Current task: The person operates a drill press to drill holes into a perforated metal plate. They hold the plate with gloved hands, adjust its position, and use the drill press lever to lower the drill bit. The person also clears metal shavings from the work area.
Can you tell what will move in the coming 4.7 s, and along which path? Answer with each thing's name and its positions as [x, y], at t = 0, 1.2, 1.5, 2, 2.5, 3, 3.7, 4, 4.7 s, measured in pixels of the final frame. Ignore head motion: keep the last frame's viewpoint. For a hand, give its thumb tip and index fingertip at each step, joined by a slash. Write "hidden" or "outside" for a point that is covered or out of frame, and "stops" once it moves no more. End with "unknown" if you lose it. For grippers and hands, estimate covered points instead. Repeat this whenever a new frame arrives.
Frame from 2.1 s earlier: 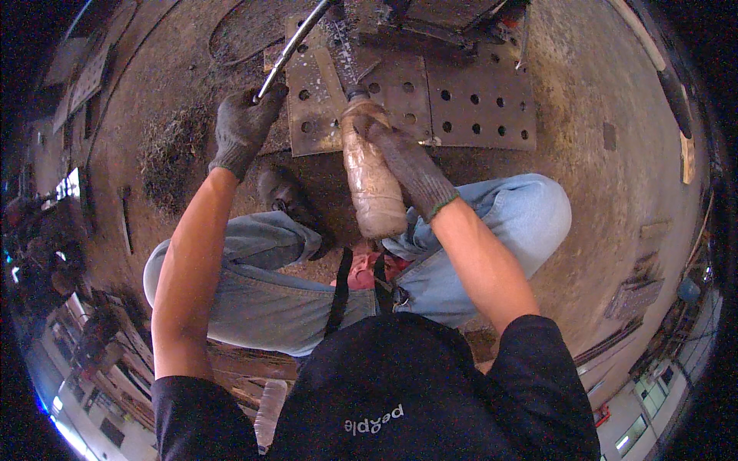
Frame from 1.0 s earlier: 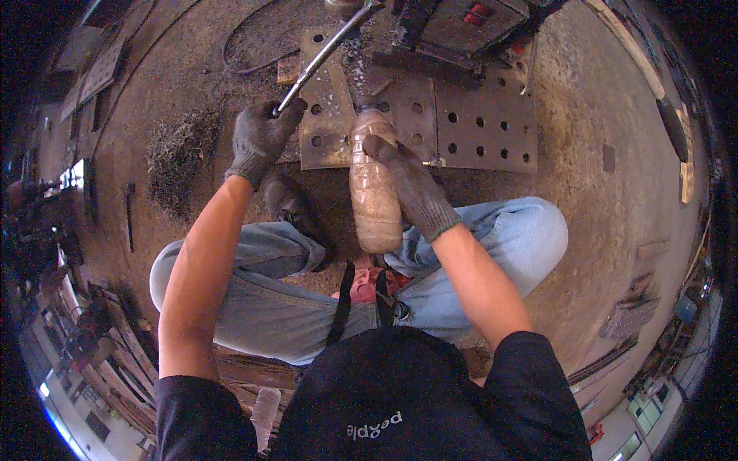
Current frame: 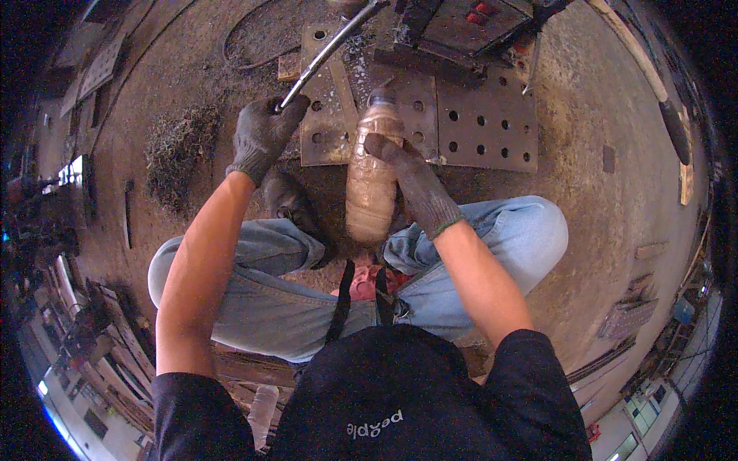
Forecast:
plastic coolant bottle: [374, 171] [379, 182] [382, 183] [375, 172] [380, 182] [381, 181] [378, 175] [377, 172] [381, 182]
right hand: [367, 133]/[366, 141] [371, 144]/[372, 152] [372, 154]/[373, 150] [367, 146]/[374, 139] [371, 144]/[371, 152] [372, 146]/[377, 151] [374, 139]/[372, 141] [373, 140]/[371, 139] [372, 143]/[373, 149]

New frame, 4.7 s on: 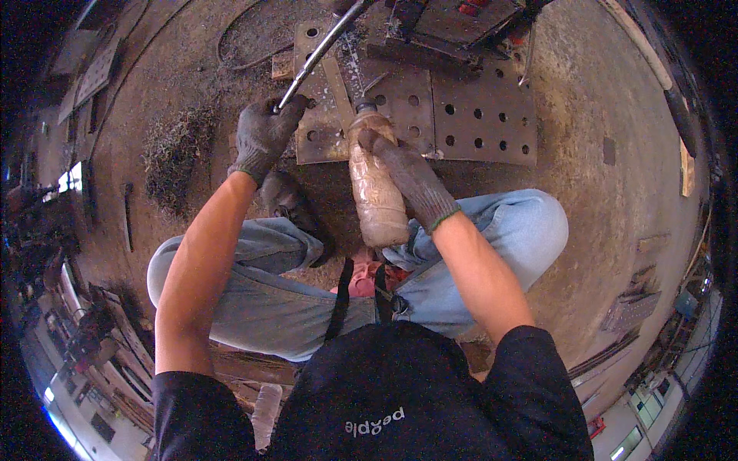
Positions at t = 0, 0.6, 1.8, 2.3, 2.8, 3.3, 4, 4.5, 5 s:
plastic coolant bottle: [376, 177] [371, 160] [401, 168] [401, 167] [400, 167] [404, 166] [401, 166] [403, 165] [389, 159]
drill press feed lever: [323, 47] [352, 31] [388, 27] stops
left hand: [302, 101]/[295, 104] [310, 99]/[292, 113] [328, 103]/[310, 112] stops
right hand: [365, 139]/[367, 145] [367, 140]/[369, 129] [388, 134]/[388, 144] [389, 133]/[391, 144] [387, 134]/[392, 144] [395, 133]/[395, 143] [390, 132]/[393, 145] [393, 132]/[395, 143] [385, 131]/[385, 136]

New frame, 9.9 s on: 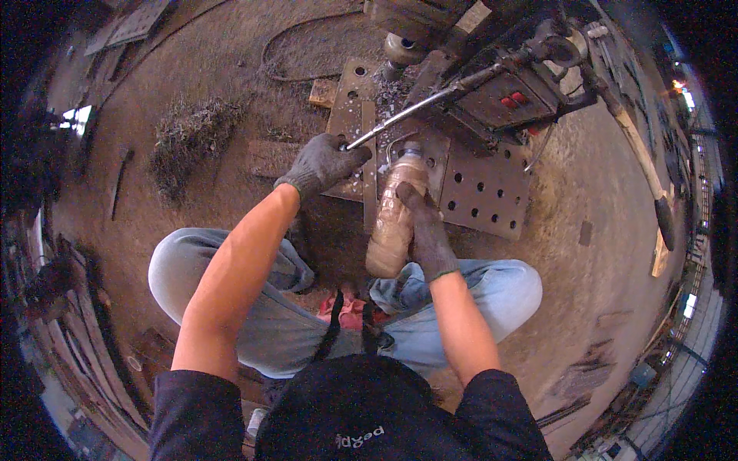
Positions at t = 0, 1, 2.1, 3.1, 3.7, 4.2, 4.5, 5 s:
right hand: [403, 187]/[400, 185] [395, 191]/[394, 197] [418, 180]/[410, 182] [402, 186]/[396, 189] stops

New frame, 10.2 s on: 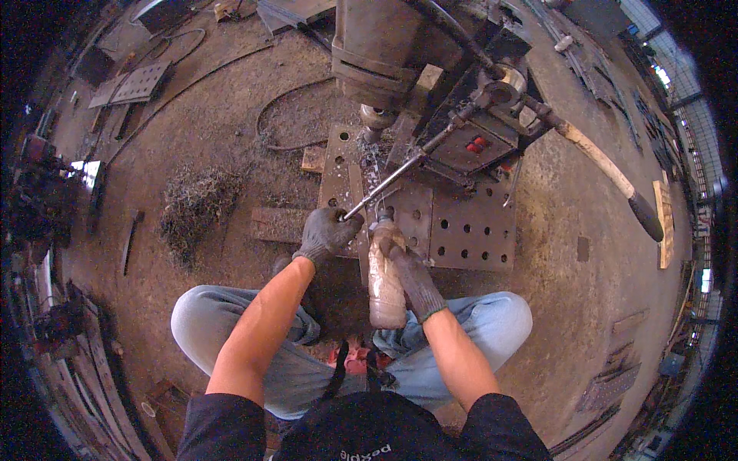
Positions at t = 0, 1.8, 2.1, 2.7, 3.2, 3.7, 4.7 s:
plastic coolant bottle: [386, 271] [384, 268] [386, 270] [386, 270] [392, 269] [389, 268] [577, 305]
drill press feed lever: [413, 160] [414, 159] [413, 159] [414, 158] [420, 158] [417, 158] [322, 130]
left hand: [358, 218]/[346, 225] [360, 219]/[349, 224] [360, 218]/[350, 224] [361, 219]/[349, 226] [362, 219]/[350, 226] [362, 219]/[348, 226] [218, 176]/[238, 181]
right hand: [385, 242]/[382, 250] [385, 241]/[383, 243] [390, 240]/[381, 252] [391, 237]/[383, 248] [389, 245]/[387, 249] [388, 245]/[387, 251] [594, 319]/[590, 299]

